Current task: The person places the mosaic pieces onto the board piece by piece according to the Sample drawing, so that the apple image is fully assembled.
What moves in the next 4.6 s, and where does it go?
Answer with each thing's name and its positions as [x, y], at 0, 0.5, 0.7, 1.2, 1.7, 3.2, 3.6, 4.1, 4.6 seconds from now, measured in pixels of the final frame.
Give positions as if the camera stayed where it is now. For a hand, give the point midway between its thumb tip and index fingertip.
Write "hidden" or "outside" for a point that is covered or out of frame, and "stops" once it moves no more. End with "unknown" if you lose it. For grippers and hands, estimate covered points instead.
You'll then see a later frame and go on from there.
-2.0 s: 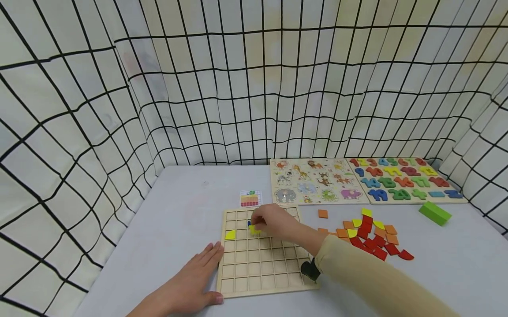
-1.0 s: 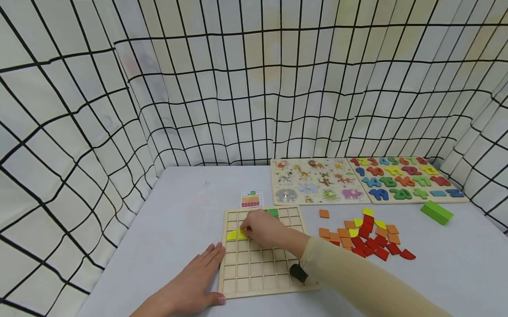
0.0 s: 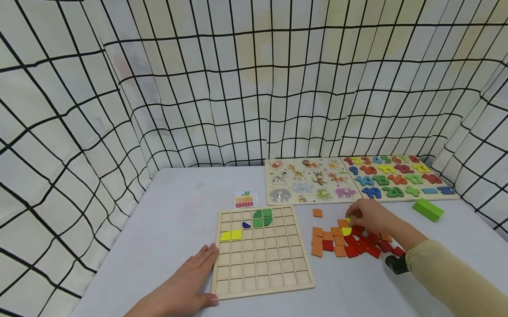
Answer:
yellow quarter-circle tile: [350, 220] [350, 211] [331, 207] [271, 226] [247, 233] stops
right hand: [336, 221] [335, 214] [316, 211] [260, 224] [237, 230] [297, 206] [347, 202] [347, 210] [334, 221]

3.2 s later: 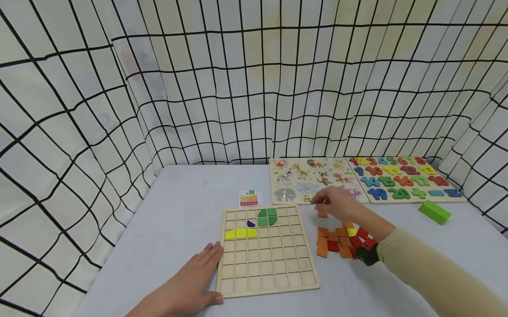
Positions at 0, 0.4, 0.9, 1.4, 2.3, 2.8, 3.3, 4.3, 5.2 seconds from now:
yellow quarter-circle tile: [352, 232] [352, 232] [352, 232] [352, 232] [350, 227] [294, 224] [264, 228] stops
right hand: [302, 206] [352, 203] [352, 211] [339, 222] [334, 229] [284, 222] [255, 226] [258, 231] [351, 211]

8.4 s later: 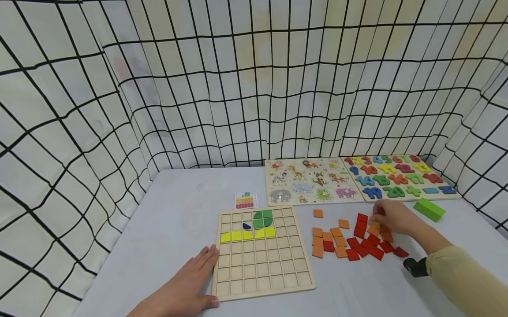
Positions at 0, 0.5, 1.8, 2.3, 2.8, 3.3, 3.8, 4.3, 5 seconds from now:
yellow quarter-circle tile: [375, 224] [329, 212] [280, 232] stops
orange square tile: [318, 213] [318, 213] [318, 213] [318, 213] [318, 213] [319, 215] [319, 216] [289, 231] [283, 242]
right hand: [360, 218] [314, 209] [270, 230] [277, 220] [310, 207] [307, 217] [308, 218] [279, 228] [272, 238]

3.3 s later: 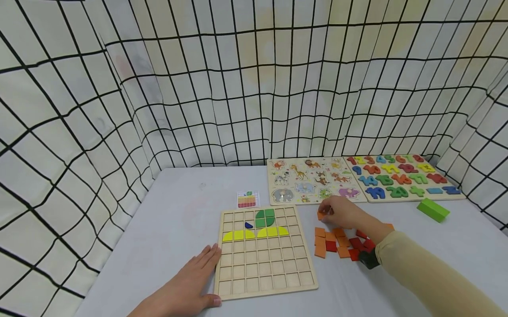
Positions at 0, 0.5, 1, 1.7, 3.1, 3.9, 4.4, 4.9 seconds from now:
orange square tile: [321, 215] [321, 215] [291, 230] [285, 241] stops
orange square tile: [320, 232] [320, 232] hidden hidden [320, 231] [287, 253] stops
right hand: [309, 216] [310, 218] [282, 228] [275, 238] [306, 230] [277, 250] [302, 224] [332, 224]

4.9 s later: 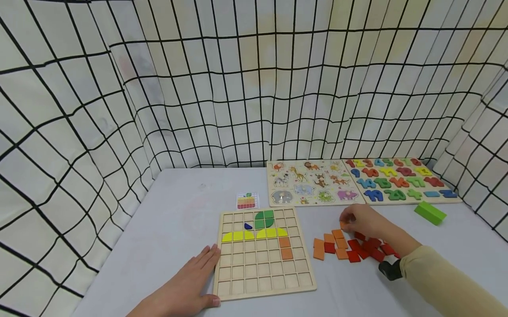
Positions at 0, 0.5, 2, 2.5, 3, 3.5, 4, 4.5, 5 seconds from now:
orange square tile: [344, 225] [324, 223] [273, 243] stops
orange square tile: [337, 233] [337, 233] [337, 233] [338, 234] [339, 232] [281, 249] [274, 255] stops
right hand: [331, 226] [312, 222] [272, 235] [323, 233] [323, 229] [272, 243] [263, 252] [285, 234] [316, 236]

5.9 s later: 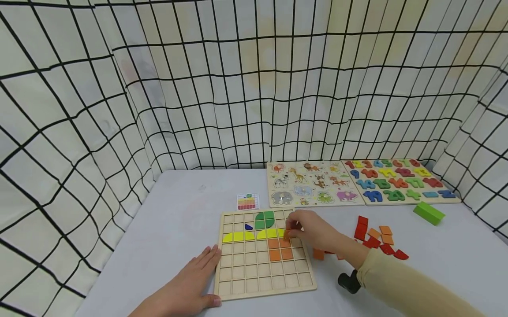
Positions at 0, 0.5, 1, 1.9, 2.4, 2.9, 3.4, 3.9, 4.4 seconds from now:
orange square tile: [287, 235] [262, 245] stops
orange square tile: hidden hidden hidden [318, 244] [317, 240] [264, 252] [263, 257] stops
right hand: [279, 233] [251, 241] [251, 243] [304, 246] [301, 239] [255, 250] [252, 254] [288, 238] [304, 251]

